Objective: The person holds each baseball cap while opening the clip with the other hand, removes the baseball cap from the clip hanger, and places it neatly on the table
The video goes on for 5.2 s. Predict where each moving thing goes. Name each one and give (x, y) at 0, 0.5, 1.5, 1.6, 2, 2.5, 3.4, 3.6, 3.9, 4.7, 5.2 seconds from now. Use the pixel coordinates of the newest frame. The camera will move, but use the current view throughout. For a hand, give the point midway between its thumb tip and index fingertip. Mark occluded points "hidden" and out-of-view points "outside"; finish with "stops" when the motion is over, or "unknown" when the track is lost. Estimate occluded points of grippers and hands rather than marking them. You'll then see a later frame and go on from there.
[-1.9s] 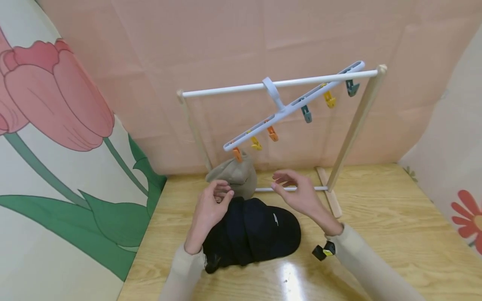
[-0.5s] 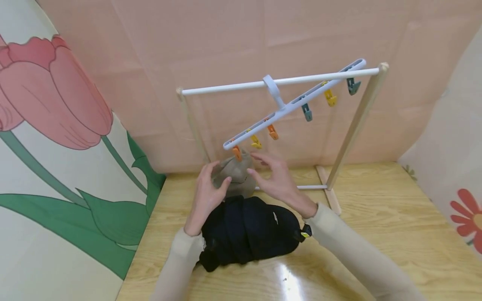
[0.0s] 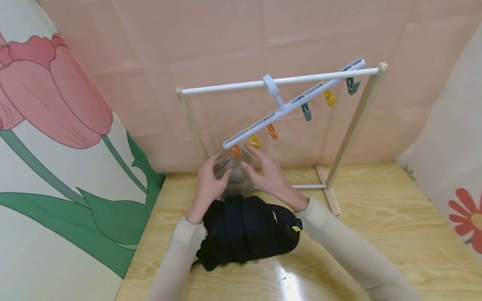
left hand: (235, 161) (240, 159) (242, 161) (242, 161) (242, 160) (242, 161) (241, 162) (241, 161) (239, 160) (232, 149) (229, 147)
right hand: (252, 155) (248, 150) (240, 149) (241, 149) (241, 147) (242, 148) (238, 144) (237, 144) (239, 144) (250, 152) (264, 157)

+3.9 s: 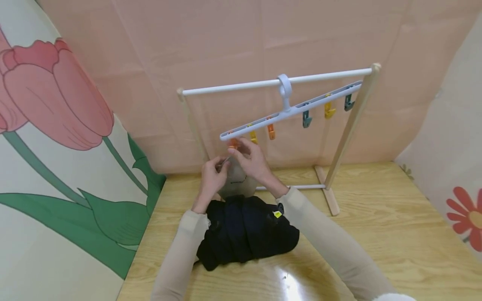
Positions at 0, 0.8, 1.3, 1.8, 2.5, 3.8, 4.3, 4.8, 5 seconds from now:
beige baseball cap: (237, 177) (236, 173) (239, 170) (244, 169) (248, 173) (263, 184) (271, 190) (280, 195) (281, 198)
left hand: (238, 160) (232, 149) (229, 147) (232, 147) (234, 150) (247, 165) (257, 172) (265, 180) (265, 182)
right hand: (238, 144) (250, 152) (263, 157) (277, 162) (281, 168) (302, 175) (310, 180) (318, 186) (320, 190)

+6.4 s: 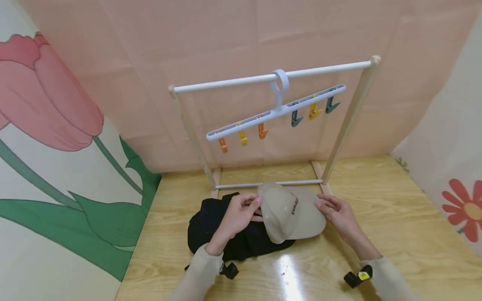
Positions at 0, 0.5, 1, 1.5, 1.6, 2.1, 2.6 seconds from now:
left hand: (273, 201) (273, 205) (274, 208) (273, 211) stops
right hand: (326, 199) (326, 201) (324, 204) (320, 204) (319, 205) (315, 207) (314, 208)

